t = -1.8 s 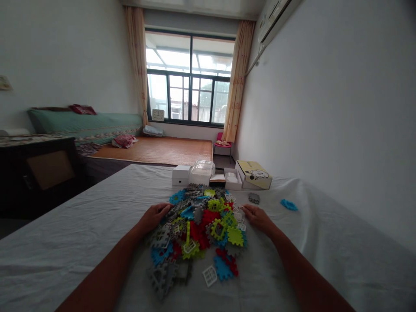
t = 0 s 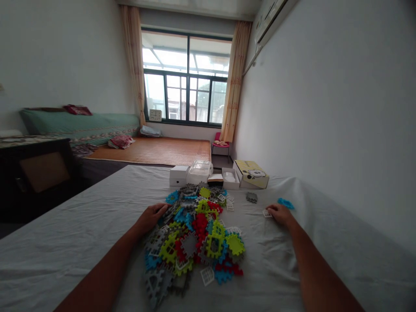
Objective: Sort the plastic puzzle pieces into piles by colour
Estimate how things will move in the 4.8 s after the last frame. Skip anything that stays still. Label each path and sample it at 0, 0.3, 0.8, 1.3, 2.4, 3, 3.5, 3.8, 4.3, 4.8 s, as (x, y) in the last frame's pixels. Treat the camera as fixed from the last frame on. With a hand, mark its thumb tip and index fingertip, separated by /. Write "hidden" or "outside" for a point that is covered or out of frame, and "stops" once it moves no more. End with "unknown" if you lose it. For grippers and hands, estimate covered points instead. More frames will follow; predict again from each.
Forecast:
white window grid piece: (267, 213) (258, 225) hidden hidden hidden hidden (256, 224) stops
white window grid piece: (235, 231) (235, 231) (235, 228) (238, 222) (248, 219) hidden hidden hidden hidden hidden
solid lime green puzzle piece: (235, 244) (235, 244) (235, 244) (235, 244) (235, 244) (236, 241) (281, 198) (297, 210) (319, 228) (313, 225)
right hand: (267, 209)/(266, 209) (258, 220)/(256, 222) (240, 228)/(235, 222) (241, 220)/(239, 221) (246, 216)/(246, 218) (238, 234)/(237, 232) (284, 199)/(287, 203) unknown

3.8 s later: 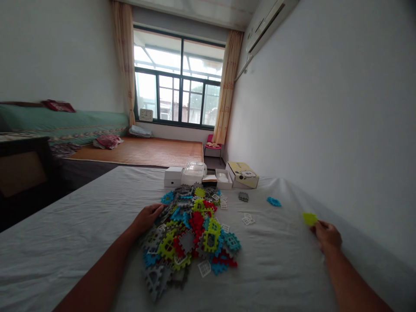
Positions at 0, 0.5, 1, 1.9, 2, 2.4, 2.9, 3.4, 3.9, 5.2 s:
solid lime green puzzle piece: (282, 204) (301, 220) (296, 217) (300, 219) hidden hidden hidden hidden hidden hidden
lime green window puzzle piece: (214, 227) (214, 227) (214, 227) (253, 199) (279, 203) (299, 218) (298, 221) (298, 221) hidden hidden
lime green cut-out puzzle piece: hidden hidden hidden (215, 226) (215, 226) (215, 226) (215, 226) (218, 225) hidden (300, 222)
lime green frame puzzle piece: (210, 241) (210, 241) (210, 241) (210, 241) (210, 241) (210, 241) (210, 241) (210, 241) (210, 241) (239, 210)

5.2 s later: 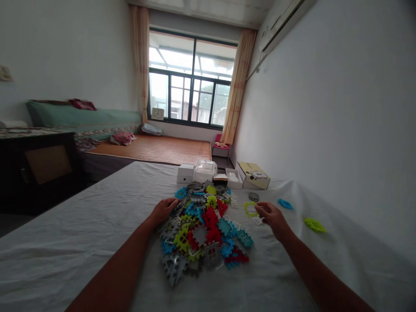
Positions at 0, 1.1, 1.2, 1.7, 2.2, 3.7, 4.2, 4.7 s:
lime green frame puzzle piece: (251, 209) (315, 222) stops
teal square puzzle piece: (226, 227) (226, 227) (226, 226) (242, 201) (284, 202) hidden hidden hidden
teal square puzzle piece: (244, 238) (244, 238) (244, 238) (244, 238) (244, 238) (285, 200) stops
right hand: (257, 208)/(258, 207) (244, 225)/(239, 218) (232, 232)/(227, 217) (250, 199)/(250, 199) (287, 200)/(288, 200) (288, 199)/(291, 199) (240, 228)/(232, 216) (238, 221)/(237, 217)

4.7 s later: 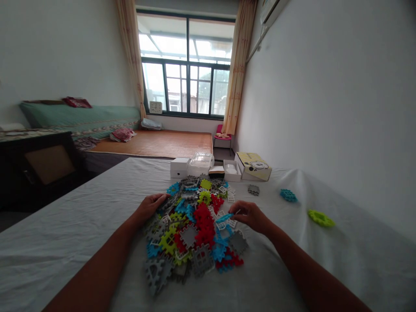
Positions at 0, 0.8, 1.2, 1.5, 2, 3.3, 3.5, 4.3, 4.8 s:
blue frame puzzle piece: (225, 218) (289, 194) stops
white window lattice piece: hidden (231, 222) (231, 222) (231, 220) (254, 203) hidden hidden hidden hidden
right hand: (231, 220)/(231, 215) (294, 193)/(298, 198) (251, 205)/(247, 201) (232, 228)/(229, 219) (252, 199)/(249, 201) (237, 210)/(234, 207) (246, 205)/(243, 206) (238, 212)/(235, 204) (252, 204)/(253, 210)

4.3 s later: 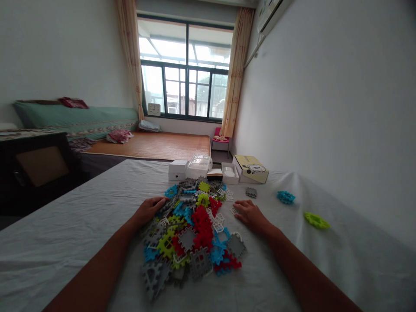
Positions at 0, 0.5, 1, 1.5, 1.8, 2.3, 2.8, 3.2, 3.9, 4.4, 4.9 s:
small white frame piece: (237, 237) (237, 237) (237, 238) (249, 227) hidden hidden hidden hidden hidden hidden hidden
grey square puzzle piece: (236, 247) (236, 247) (243, 255) (245, 262) stops
white window lattice piece: (218, 226) (218, 226) (218, 226) (218, 226) (218, 226) (236, 215) hidden hidden hidden hidden hidden
small white window piece: hidden hidden hidden hidden hidden (222, 220) (223, 219) (224, 219) (249, 213) hidden hidden
right hand: (236, 215)/(232, 207) (249, 207)/(251, 213) (244, 248)/(234, 236) (247, 224)/(247, 224) (229, 229)/(225, 220) (236, 214)/(233, 214) (222, 226)/(214, 217) (225, 227)/(222, 228) (239, 219)/(238, 219) (231, 227)/(229, 225) (233, 228)/(230, 225)

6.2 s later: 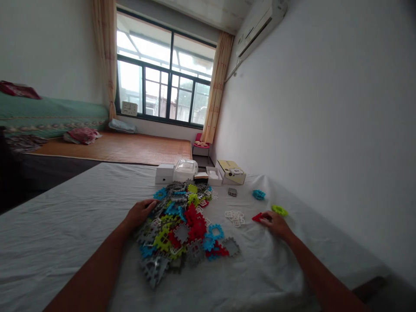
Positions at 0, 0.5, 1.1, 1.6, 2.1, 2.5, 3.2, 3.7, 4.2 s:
red triangular puzzle piece: (258, 218) (258, 219) (263, 217) (267, 222) hidden hidden hidden hidden hidden
red notched puzzle piece: (218, 251) (218, 251) (218, 251) (219, 254) (242, 212) (263, 218) (267, 220) (267, 220) hidden
red square frame puzzle piece: hidden hidden hidden hidden (199, 232) (199, 232) (200, 230) (229, 211) (266, 218)
right hand: (264, 217)/(262, 214) (282, 213)/(277, 210) (265, 221)/(261, 215) (223, 260)/(220, 249) (248, 214)/(247, 212) (267, 216)/(267, 214) (204, 238)/(197, 225) (233, 208)/(233, 209) (275, 211)/(274, 210)

